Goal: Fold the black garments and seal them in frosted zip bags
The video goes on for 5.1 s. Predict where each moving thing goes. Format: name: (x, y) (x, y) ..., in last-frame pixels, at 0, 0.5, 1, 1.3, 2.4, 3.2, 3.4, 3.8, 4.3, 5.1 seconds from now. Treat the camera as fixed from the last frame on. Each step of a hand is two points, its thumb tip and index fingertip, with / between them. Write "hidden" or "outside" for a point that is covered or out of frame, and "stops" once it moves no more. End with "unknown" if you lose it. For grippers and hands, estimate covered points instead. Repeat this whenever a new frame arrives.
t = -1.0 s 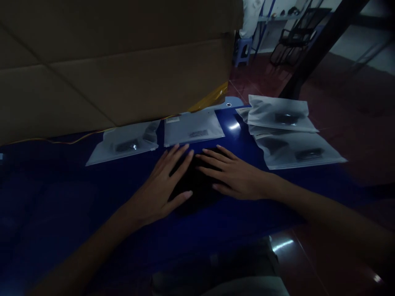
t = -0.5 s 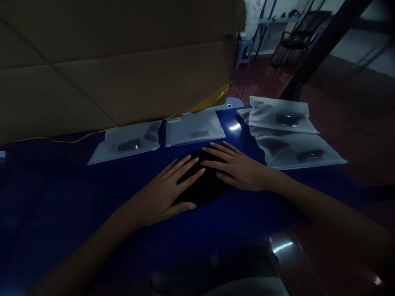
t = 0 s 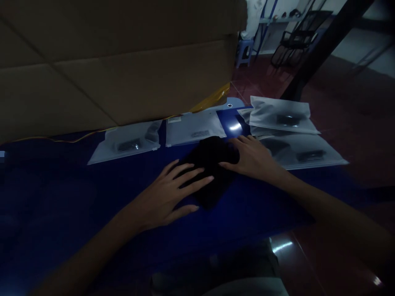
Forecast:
black garment: (207, 169) (203, 175) (201, 179) (202, 165) (196, 188) (202, 197) (199, 198) (202, 185) (207, 177) (209, 173)
frosted zip bag: (194, 127) (194, 127) (194, 127) (194, 127) (193, 143) (196, 146) (199, 148) (193, 147) (196, 153) (204, 157)
left hand: (198, 209)/(211, 178) (191, 188)/(205, 179) (194, 189)/(200, 159) (197, 193)/(200, 157) (176, 167)/(182, 161) (179, 172)/(184, 167) (182, 173)/(185, 167) (183, 173)/(187, 171) (185, 182)/(191, 178) (191, 188)/(199, 190)
right hand: (219, 162)/(225, 144) (215, 177)/(202, 164) (206, 211)/(197, 190) (221, 167)/(206, 163) (212, 185)/(203, 186) (212, 188)/(208, 191) (211, 188)/(201, 187) (216, 172)/(197, 162) (224, 164)/(205, 154) (226, 167)/(212, 160)

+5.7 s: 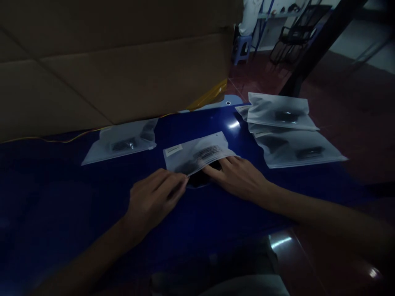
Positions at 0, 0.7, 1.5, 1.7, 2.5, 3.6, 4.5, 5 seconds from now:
frosted zip bag: (197, 155) (204, 156) (208, 161) (209, 160) (197, 153) (193, 167) stops
left hand: (185, 177)/(187, 182) (180, 177)/(186, 176) (186, 195)/(199, 190) (187, 197)/(200, 192) (183, 180)/(184, 186) (193, 196)/(194, 160) (199, 204)/(195, 158) (194, 194)/(194, 157)
right hand: (216, 170)/(197, 158) (211, 169)/(204, 156) (198, 209)/(197, 207) (198, 204)/(202, 205) (234, 148)/(230, 155) (223, 178)/(213, 176) (202, 196)/(191, 160) (202, 189)/(192, 157)

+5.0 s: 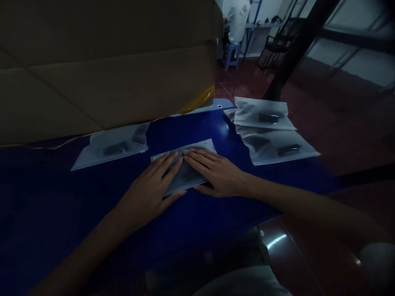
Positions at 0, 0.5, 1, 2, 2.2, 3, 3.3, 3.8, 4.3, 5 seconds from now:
frosted zip bag: (184, 167) (168, 184) (154, 179) (110, 176) stops
frosted zip bag: (278, 146) (278, 146) (278, 146) (278, 146) (278, 146) (281, 146) (279, 146) (248, 155) (243, 165) (222, 173)
left hand: (186, 194)/(185, 159) (190, 195)/(184, 161) (174, 189)/(184, 170) (177, 185)/(188, 169) (196, 205)/(200, 172) (193, 205)/(199, 173) (193, 205)/(199, 172) (195, 216)/(207, 202) (199, 225)/(217, 198) (203, 240)/(221, 205)
right hand: (193, 188)/(183, 159) (191, 204)/(180, 161) (195, 188)/(187, 155) (195, 185)/(190, 159) (194, 187)/(191, 156) (227, 140)/(237, 135) (223, 144)/(233, 138) (194, 189)/(183, 162) (213, 158)/(215, 147) (206, 163)/(196, 148)

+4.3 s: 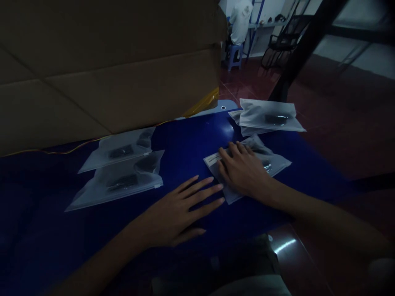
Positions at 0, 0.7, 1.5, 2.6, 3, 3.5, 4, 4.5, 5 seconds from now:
frosted zip bag: (250, 168) (229, 177) (208, 167) (184, 155) (185, 158) (190, 155) (196, 149) stops
left hand: (205, 230)/(223, 202) (210, 246)/(228, 209) (195, 194)/(200, 179) (190, 184)/(197, 179) (194, 189)/(200, 192) (172, 170)/(180, 169) (174, 175)/(176, 171) (174, 169)/(177, 168) (176, 173)/(179, 171)
right hand: (219, 161)/(220, 149) (212, 166)/(201, 151) (213, 188)/(196, 161) (209, 178)/(205, 181) (203, 189)/(204, 193) (216, 173)/(219, 176) (233, 151)/(233, 152) (212, 173)/(201, 169) (209, 171)/(196, 165)

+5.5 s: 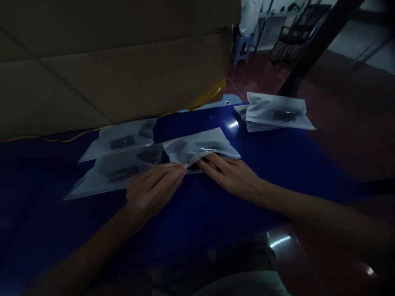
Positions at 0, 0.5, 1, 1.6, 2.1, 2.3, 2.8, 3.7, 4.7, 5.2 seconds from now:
frosted zip bag: (200, 148) (205, 154) (208, 155) (203, 154) (193, 133) (198, 123) stops
black garment: (199, 159) (203, 163) (204, 170) (202, 211) (202, 183) (201, 182) (207, 184) (208, 178) (202, 164) (201, 164)
left hand: (181, 171)/(188, 169) (185, 174)/(191, 174) (190, 178)/(197, 159) (183, 175)/(188, 161) (179, 171)/(181, 156) (178, 169)/(175, 150) (196, 191)/(190, 149) (194, 195)/(200, 183) (167, 170)/(173, 151) (162, 161)/(164, 156)
right hand: (213, 167)/(195, 159) (213, 166)/(198, 156) (209, 169)/(204, 169) (207, 222)/(205, 220) (209, 196)/(200, 186) (215, 191)/(197, 181) (214, 160)/(209, 156) (212, 164)/(209, 167) (240, 154)/(221, 137) (232, 146)/(228, 143)

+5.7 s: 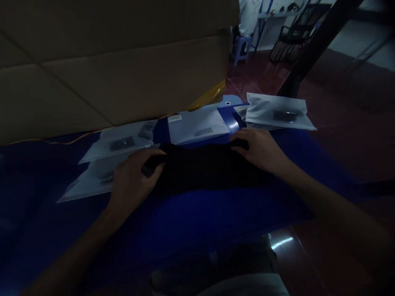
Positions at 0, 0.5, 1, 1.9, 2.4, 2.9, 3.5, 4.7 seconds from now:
black garment: (202, 167) (200, 167) (202, 167) (215, 185) (217, 190) (211, 180) stops
left hand: (161, 160)/(163, 154) (167, 167)/(173, 164) (165, 179)/(162, 177) (196, 210)/(205, 176) unknown
right hand: (234, 146)/(229, 142) (224, 153)/(212, 145) (232, 160)/(235, 160) (234, 181)/(221, 166) (251, 192)/(241, 197) (221, 160)/(214, 150) (214, 176)/(201, 151) (219, 176)/(206, 153)

